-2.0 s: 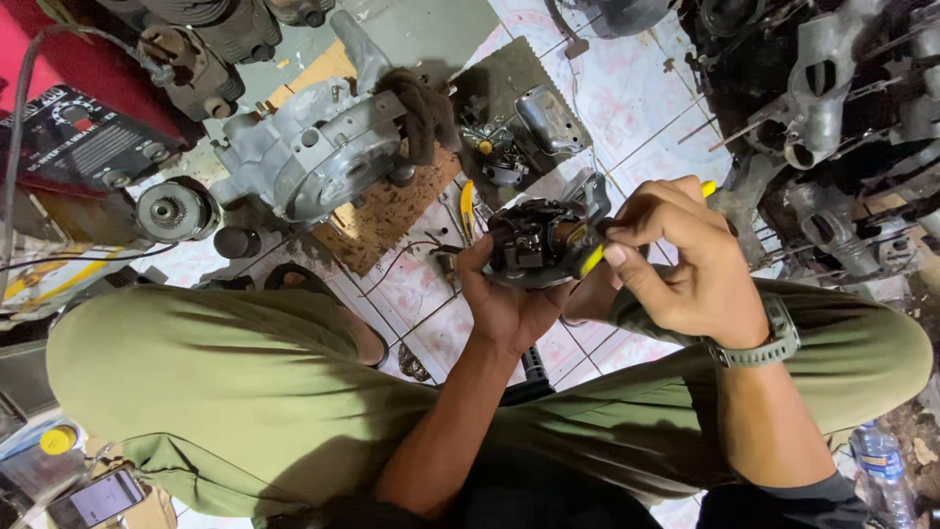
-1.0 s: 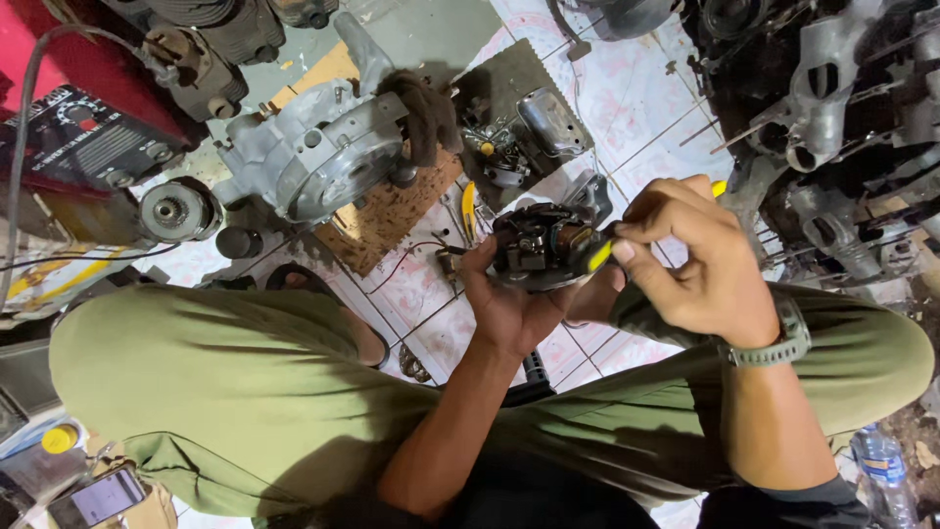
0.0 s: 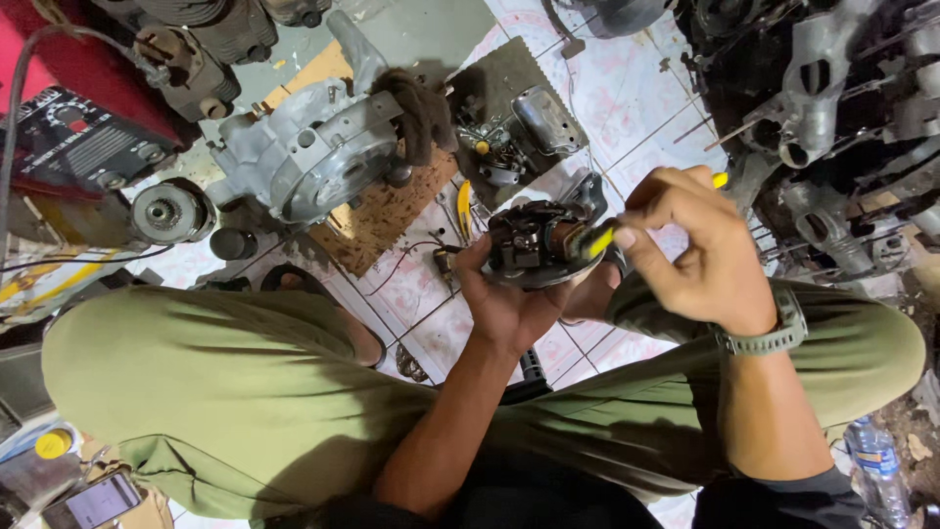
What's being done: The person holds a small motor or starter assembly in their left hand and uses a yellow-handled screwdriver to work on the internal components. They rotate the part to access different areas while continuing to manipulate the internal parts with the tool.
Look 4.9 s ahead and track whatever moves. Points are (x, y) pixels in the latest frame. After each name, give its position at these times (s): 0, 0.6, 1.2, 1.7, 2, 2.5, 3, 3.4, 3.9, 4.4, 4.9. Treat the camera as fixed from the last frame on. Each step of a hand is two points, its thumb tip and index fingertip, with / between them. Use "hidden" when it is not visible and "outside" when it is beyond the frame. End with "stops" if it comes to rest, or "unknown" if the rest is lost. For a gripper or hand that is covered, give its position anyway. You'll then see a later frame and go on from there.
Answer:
left hand: (487, 237)/(540, 213) (484, 236)/(539, 213) (486, 239)/(537, 216) (481, 239)/(541, 218) (482, 239)/(537, 213) (480, 238)/(537, 213) (481, 238)/(545, 217) (479, 236)/(533, 213) (484, 237)/(535, 216) (490, 236)/(519, 218) (494, 241)/(521, 224)
right hand: (617, 228)/(640, 242) (615, 233)/(636, 245) (616, 239)/(637, 248) (612, 237)/(634, 249) (617, 239)/(638, 248) (626, 227)/(648, 235) (608, 247)/(638, 266) (622, 226)/(641, 234) (606, 243)/(629, 256) (616, 229)/(642, 232) (623, 224)/(645, 233)

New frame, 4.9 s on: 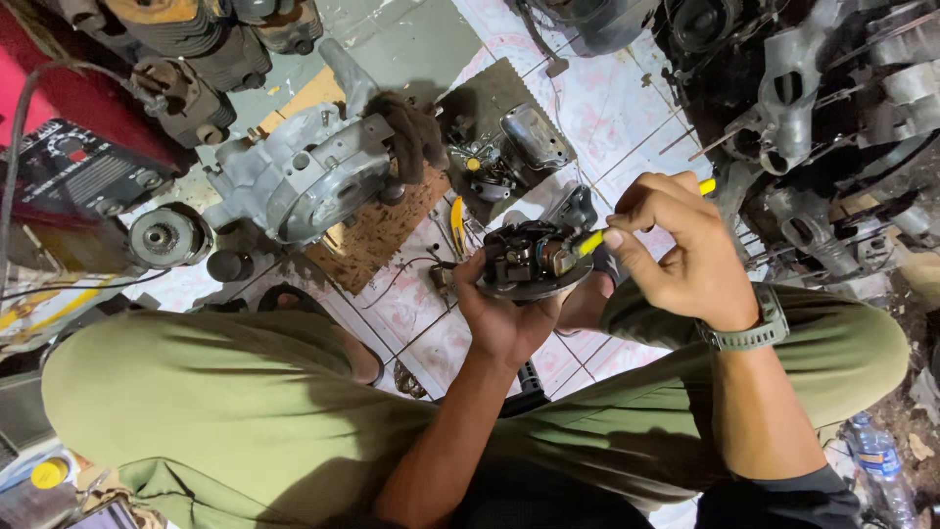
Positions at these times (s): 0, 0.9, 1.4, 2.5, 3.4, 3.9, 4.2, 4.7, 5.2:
yellow-handled wire brush: (620, 229) (621, 230) (615, 251) (627, 256) (629, 225) (612, 245) (614, 239) (628, 228) (613, 242)
left hand: (485, 252)/(510, 235) (487, 250)/(522, 231) (478, 248)/(559, 215) (476, 234)/(524, 222) (475, 236)/(512, 224) stops
right hand: (606, 232)/(627, 240) (605, 237)/(620, 240) (588, 269)/(593, 251) (592, 265)/(583, 236) (604, 235)/(612, 234) (585, 249)/(596, 255) (592, 245)/(604, 246) (602, 235)/(616, 238) (592, 248)/(602, 251)

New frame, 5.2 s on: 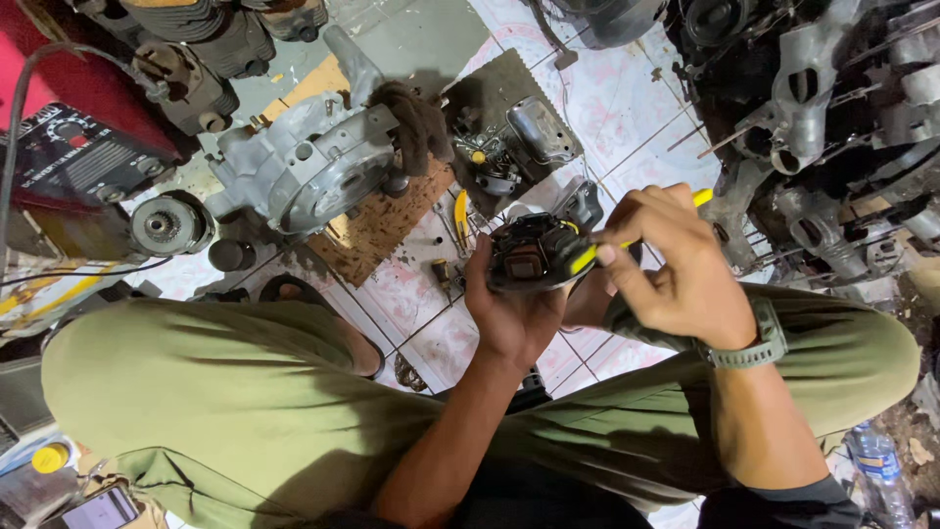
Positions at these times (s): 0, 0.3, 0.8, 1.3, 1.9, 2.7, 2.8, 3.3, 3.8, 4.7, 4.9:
yellow-handled wire brush: (623, 244) (632, 239) (620, 242) (639, 233) (635, 235) (629, 240) (617, 247) (642, 234) (628, 245) (622, 250) (628, 243)
right hand: (601, 249)/(611, 253) (609, 243)/(620, 249) (598, 248)/(609, 251) (616, 237)/(628, 243) (609, 244)/(623, 247) (610, 247)/(623, 250) (596, 256)/(609, 260) (618, 237)/(628, 244) (605, 251)/(616, 255) (600, 256)/(609, 260) (605, 249)/(616, 252)

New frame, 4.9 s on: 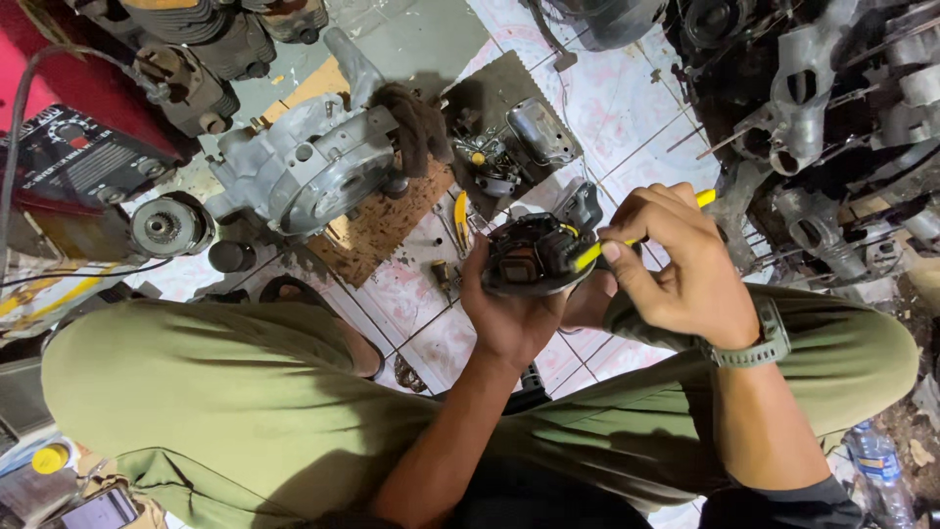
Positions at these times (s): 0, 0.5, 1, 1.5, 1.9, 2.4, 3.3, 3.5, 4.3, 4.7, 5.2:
round black stator plate with coils: (535, 254) (533, 254) (545, 256) (533, 252) (547, 242) (558, 245) stops
yellow-handled wire brush: (626, 242) (624, 245) (637, 220) (627, 254) (640, 274) (632, 283) (654, 230) (645, 234) (646, 228) (632, 239) (652, 224)
left hand: (478, 237)/(519, 224) (479, 239)/(520, 221) (487, 233)/(571, 217) (483, 233)/(571, 210) (499, 228)/(595, 231) (517, 233)/(552, 219) (539, 253)/(536, 218) (536, 251)/(536, 215) (536, 247)/(537, 222) stops
right hand: (602, 248)/(614, 252) (602, 250)/(611, 253) (644, 216)/(640, 209) (606, 284)/(589, 244) (594, 256)/(593, 255) (599, 259)/(598, 267) (645, 234)/(671, 247) (627, 244)/(661, 261) (640, 237)/(662, 255) (618, 245)/(640, 259) (645, 233)/(673, 252)

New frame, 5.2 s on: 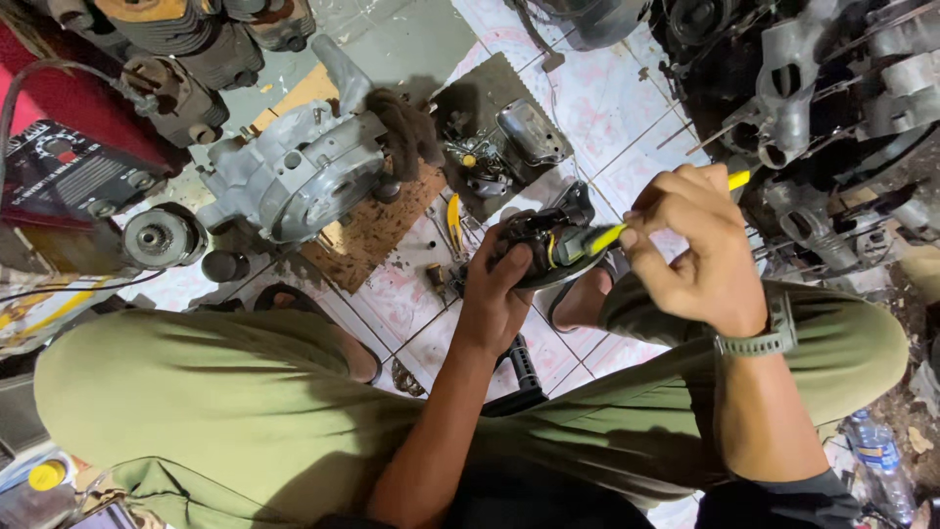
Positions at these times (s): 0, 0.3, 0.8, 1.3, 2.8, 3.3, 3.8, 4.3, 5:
yellow-handled wire brush: (636, 222) (638, 222) (629, 232) (626, 239) (639, 230) (639, 224) (629, 232) (641, 224) (626, 232)
right hand: (629, 230)/(657, 248) (630, 231)/(653, 249) (617, 238)/(648, 259) (609, 247)/(639, 270) (634, 244)/(646, 260) (633, 232)/(652, 247) (613, 239)/(643, 258) (628, 228)/(657, 249) (608, 239)/(625, 255)

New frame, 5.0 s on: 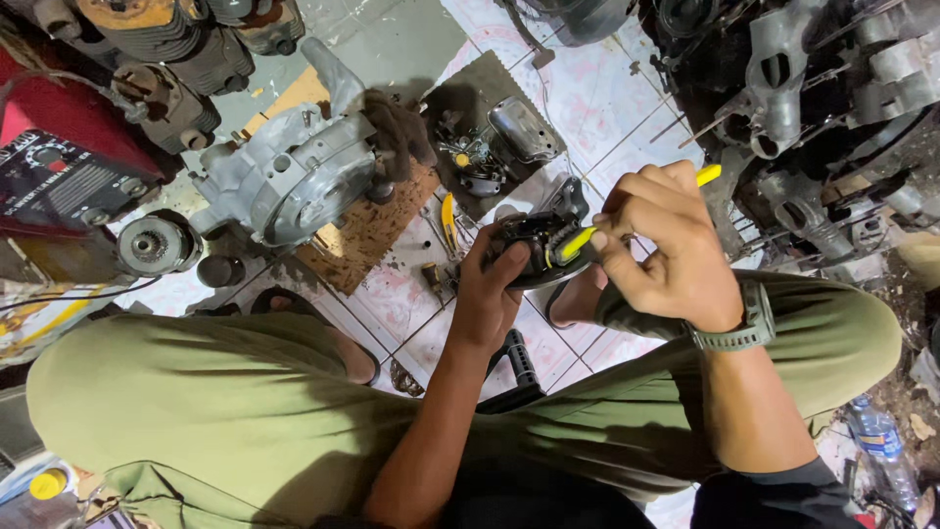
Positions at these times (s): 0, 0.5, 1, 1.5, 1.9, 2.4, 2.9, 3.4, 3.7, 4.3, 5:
yellow-handled wire brush: (609, 226) (624, 214) (617, 222) (640, 211) (618, 225) (621, 221) (603, 238) (624, 219) (623, 219) (609, 230) (618, 225)
right hand: (591, 234)/(609, 249) (609, 219)/(630, 234) (604, 230)/(622, 244) (629, 215)/(643, 227) (609, 234)/(624, 248) (606, 229)/(628, 244) (582, 249)/(598, 262) (610, 224)/(628, 237) (609, 223)/(627, 238) (597, 239)/(614, 252) (610, 232)/(626, 246)

